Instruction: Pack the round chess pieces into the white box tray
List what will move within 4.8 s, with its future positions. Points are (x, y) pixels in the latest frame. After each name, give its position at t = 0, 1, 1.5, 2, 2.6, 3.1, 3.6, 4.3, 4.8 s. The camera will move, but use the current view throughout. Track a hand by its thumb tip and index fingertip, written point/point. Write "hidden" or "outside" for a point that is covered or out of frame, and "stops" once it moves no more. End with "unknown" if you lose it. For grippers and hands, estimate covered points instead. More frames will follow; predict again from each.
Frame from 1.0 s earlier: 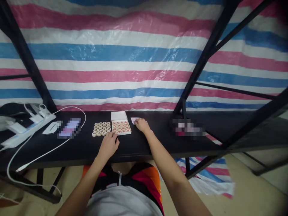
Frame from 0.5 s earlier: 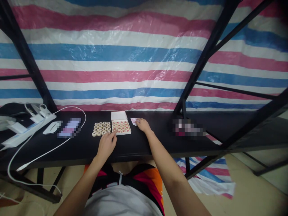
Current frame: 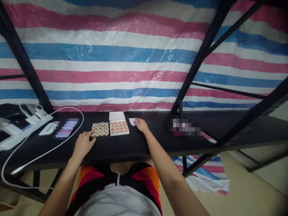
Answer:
round wooden chess piece: (93, 134) (125, 129) stops
round wooden chess piece: (97, 134) (97, 134) (97, 135) (101, 134) (122, 130) stops
round wooden chess piece: (102, 133) (102, 133) (102, 133) (102, 133) (102, 133) (102, 133) (102, 134) (119, 130) (119, 130)
left hand: (95, 136)/(93, 133) (126, 130)/(127, 129) (97, 136)/(98, 133) (103, 135)/(103, 135) (121, 130)/(123, 130) (101, 136)/(103, 133) (103, 136)/(103, 136) (115, 130)/(116, 129) (104, 134)/(105, 131)
right hand: (135, 121)/(135, 119) (129, 123)/(128, 123) (127, 124)/(127, 124) stops

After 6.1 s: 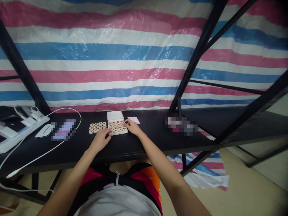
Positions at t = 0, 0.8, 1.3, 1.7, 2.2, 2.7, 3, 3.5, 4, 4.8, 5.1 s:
round wooden chess piece: (91, 131) (92, 132) (103, 130) (111, 128) hidden hidden hidden hidden hidden hidden hidden
round wooden chess piece: (91, 128) (91, 128) (91, 128) (91, 128) (92, 128) (99, 125) (116, 126) hidden hidden hidden hidden
round wooden chess piece: (92, 125) (92, 125) (92, 125) (92, 125) (92, 125) (92, 125) (92, 125) (96, 123) (94, 126) (108, 124) (119, 125)
left hand: (112, 135)/(113, 133) (93, 133)/(94, 132) (105, 130)/(105, 129) (112, 128)/(114, 129) (92, 128)/(93, 128) (101, 124)/(101, 124) (116, 126)/(116, 127) (98, 122)/(99, 121) (91, 127)/(95, 125) (109, 125)/(110, 124) (120, 127)/(121, 129)

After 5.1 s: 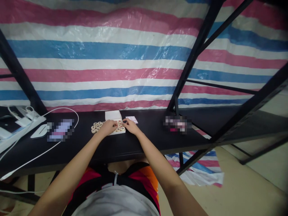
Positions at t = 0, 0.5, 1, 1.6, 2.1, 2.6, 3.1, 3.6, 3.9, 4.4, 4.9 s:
round wooden chess piece: (93, 128) (93, 128) (93, 128) (92, 127) (92, 127) (91, 126) (91, 126) (92, 126) (92, 125) (111, 127) (115, 126)
left hand: (117, 126)/(118, 128) (120, 127)/(119, 129) (119, 126)/(118, 128) (92, 125)/(94, 125) (94, 126)/(93, 127) (93, 126)/(91, 126) (88, 121)/(92, 120) (93, 125)/(93, 125) (93, 124)/(92, 124) (113, 130)/(113, 128) (115, 130)/(115, 128)
right hand: (122, 123)/(122, 121) (122, 124)/(122, 122) (122, 124)/(122, 122) (122, 124)/(122, 122) (122, 123)/(122, 122) (122, 123)/(122, 122) (122, 123)/(122, 122) (122, 124)/(122, 122) (122, 123)/(122, 122) (117, 126)/(117, 124) (116, 128)/(116, 125)

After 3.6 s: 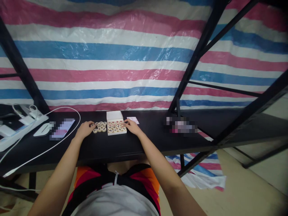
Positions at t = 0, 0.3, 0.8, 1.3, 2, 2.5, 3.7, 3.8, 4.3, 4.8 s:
round wooden chess piece: (94, 125) (94, 124) (113, 127) (117, 126) hidden hidden hidden hidden hidden hidden
round wooden chess piece: (95, 131) (95, 131) (95, 131) (95, 131) (97, 129) (98, 128) (107, 125) (107, 125) (110, 126) (111, 127)
left hand: (95, 125)/(94, 125) (95, 124)/(94, 123) (114, 130)/(114, 129) (116, 130)/(117, 128) (99, 127)/(100, 128) (101, 128)/(101, 127) (108, 126)/(109, 126) (108, 125)/(109, 126) (112, 126)/(113, 126) (112, 127)/(114, 127)
right hand: (123, 124)/(123, 123) (124, 123)/(123, 123) (119, 126)/(118, 124) (118, 128)/(118, 126) (124, 123)/(124, 122) (123, 124)/(122, 126) stops

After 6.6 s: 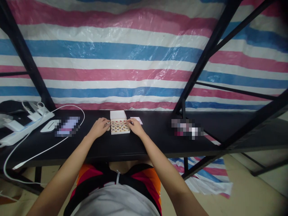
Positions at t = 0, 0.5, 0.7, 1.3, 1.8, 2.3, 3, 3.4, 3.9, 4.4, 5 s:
round wooden chess piece: hidden hidden hidden (100, 124) (101, 123) (116, 125) hidden hidden hidden hidden hidden
round wooden chess piece: hidden hidden hidden (103, 129) (103, 129) (103, 129) (103, 129) (103, 128) (102, 127) (102, 127) (115, 121)
left hand: (110, 124)/(111, 123) (104, 125)/(105, 124) (104, 126)/(105, 125) (102, 125)/(102, 125) (104, 123)/(104, 122) (116, 129)/(117, 128) (101, 123)/(102, 122) (104, 125)/(105, 125) (106, 126)/(106, 125) (106, 131)/(106, 126) (119, 123)/(118, 123)
right hand: (128, 123)/(126, 123) (129, 124)/(127, 123) (129, 123)/(127, 124) (128, 123)/(127, 124) (128, 122)/(127, 123) (118, 131)/(116, 128) (127, 123)/(126, 122) (127, 123)/(125, 123) (125, 122)/(125, 125) (125, 122)/(123, 125) (127, 120)/(124, 125)

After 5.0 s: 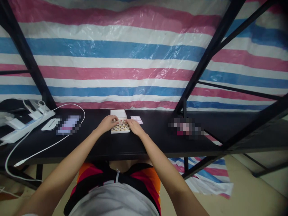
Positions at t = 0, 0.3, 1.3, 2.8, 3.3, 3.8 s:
left hand: (118, 122)/(118, 122) (120, 123)/(117, 125) (119, 123)/(118, 125) (106, 121)/(106, 120) stops

